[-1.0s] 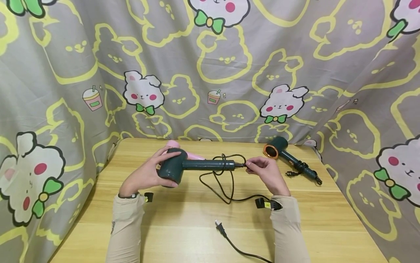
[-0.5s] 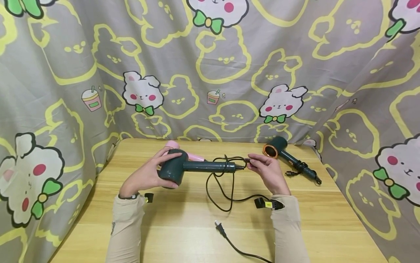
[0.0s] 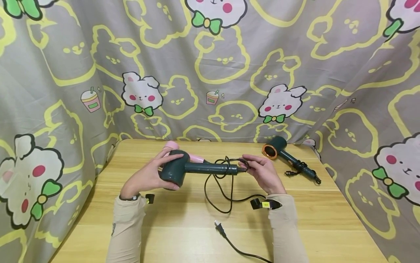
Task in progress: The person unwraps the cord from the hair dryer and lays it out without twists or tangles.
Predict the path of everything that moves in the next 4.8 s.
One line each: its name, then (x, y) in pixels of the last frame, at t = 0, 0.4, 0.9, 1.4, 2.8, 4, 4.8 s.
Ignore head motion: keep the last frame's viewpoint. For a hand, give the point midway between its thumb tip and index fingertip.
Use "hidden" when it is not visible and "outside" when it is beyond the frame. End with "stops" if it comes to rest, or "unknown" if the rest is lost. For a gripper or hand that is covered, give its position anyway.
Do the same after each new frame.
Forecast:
plain dark green hair dryer: (188, 168) (187, 167) (189, 169) (192, 174) (181, 165) (172, 161) (146, 176)
left hand: (181, 173) (180, 172) (182, 175) (185, 177) (175, 170) (162, 168) (137, 180)
right hand: (246, 159) (238, 170) (244, 158) (251, 150) (231, 199) (262, 171) (339, 178)

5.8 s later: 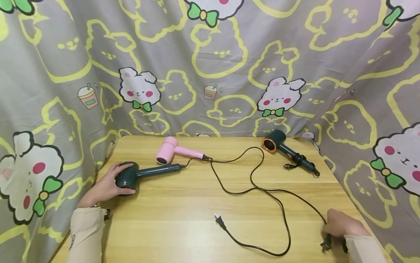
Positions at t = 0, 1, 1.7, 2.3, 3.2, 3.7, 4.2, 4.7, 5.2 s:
plain dark green hair dryer: (140, 174) (159, 173) (152, 171) stops
dark green hair dryer with orange ring: (282, 146) (282, 146) (282, 146) (282, 146) (282, 146) (278, 147) (265, 141) (243, 139) (221, 143)
left hand: (132, 179) (150, 168) (190, 128) (233, 129) (269, 135) (265, 138) (247, 133) (221, 136) (199, 148)
right hand: (329, 234) (302, 231) (325, 162) (327, 169) (323, 170) (314, 162) (304, 153) (281, 145) (262, 145)

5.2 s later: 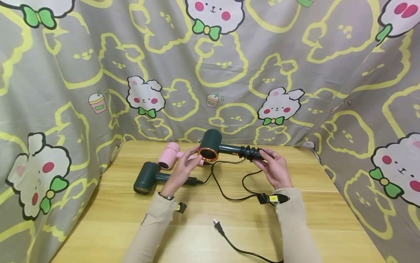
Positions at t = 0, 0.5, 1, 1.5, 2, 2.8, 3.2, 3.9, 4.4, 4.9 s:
dark green hair dryer with orange ring: (222, 148) (202, 158) (198, 163) (197, 165) (196, 165) (192, 167) (193, 169) (190, 168) (184, 164) (183, 165)
left hand: (200, 152) (188, 156) (192, 161) (194, 165) (192, 167) (187, 167) (189, 169) (185, 167) (179, 164) (177, 164)
right hand: (262, 151) (243, 155) (238, 159) (237, 160) (235, 160) (232, 171) (242, 163) (240, 162) (233, 179) (229, 186)

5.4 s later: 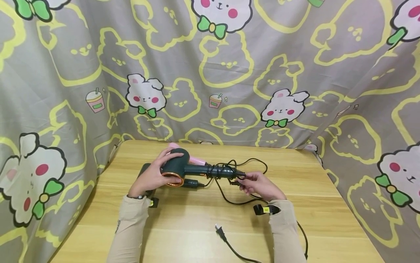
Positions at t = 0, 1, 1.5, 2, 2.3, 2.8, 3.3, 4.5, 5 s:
right hand: (237, 183) (252, 162) (250, 163) (239, 181) (234, 191) (233, 196) (238, 188) (256, 160) (255, 163)

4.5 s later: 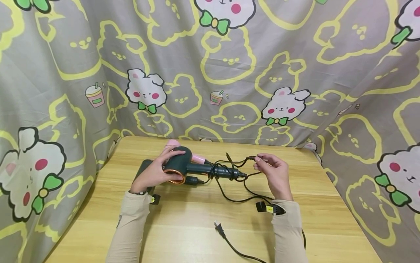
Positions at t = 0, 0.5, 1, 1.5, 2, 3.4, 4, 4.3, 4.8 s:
right hand: (257, 158) (256, 162) (249, 166) (240, 189) (237, 196) (245, 175) (251, 162) (255, 158) (257, 154)

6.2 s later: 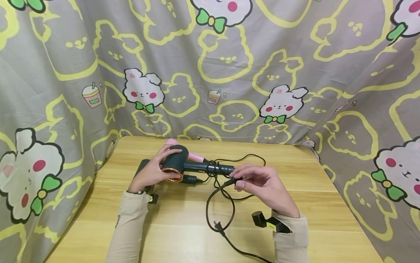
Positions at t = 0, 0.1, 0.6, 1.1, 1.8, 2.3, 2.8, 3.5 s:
dark green hair dryer with orange ring: (186, 166) (186, 166) (184, 164) (183, 164) (182, 164) (188, 167) (194, 171) (196, 171)
left hand: (181, 164) (180, 164) (178, 163) (175, 162) (176, 162) (182, 165) (190, 169) (192, 169)
right hand: (236, 182) (235, 182) (233, 183) (240, 181) (245, 174) (245, 168) (244, 159) (222, 178)

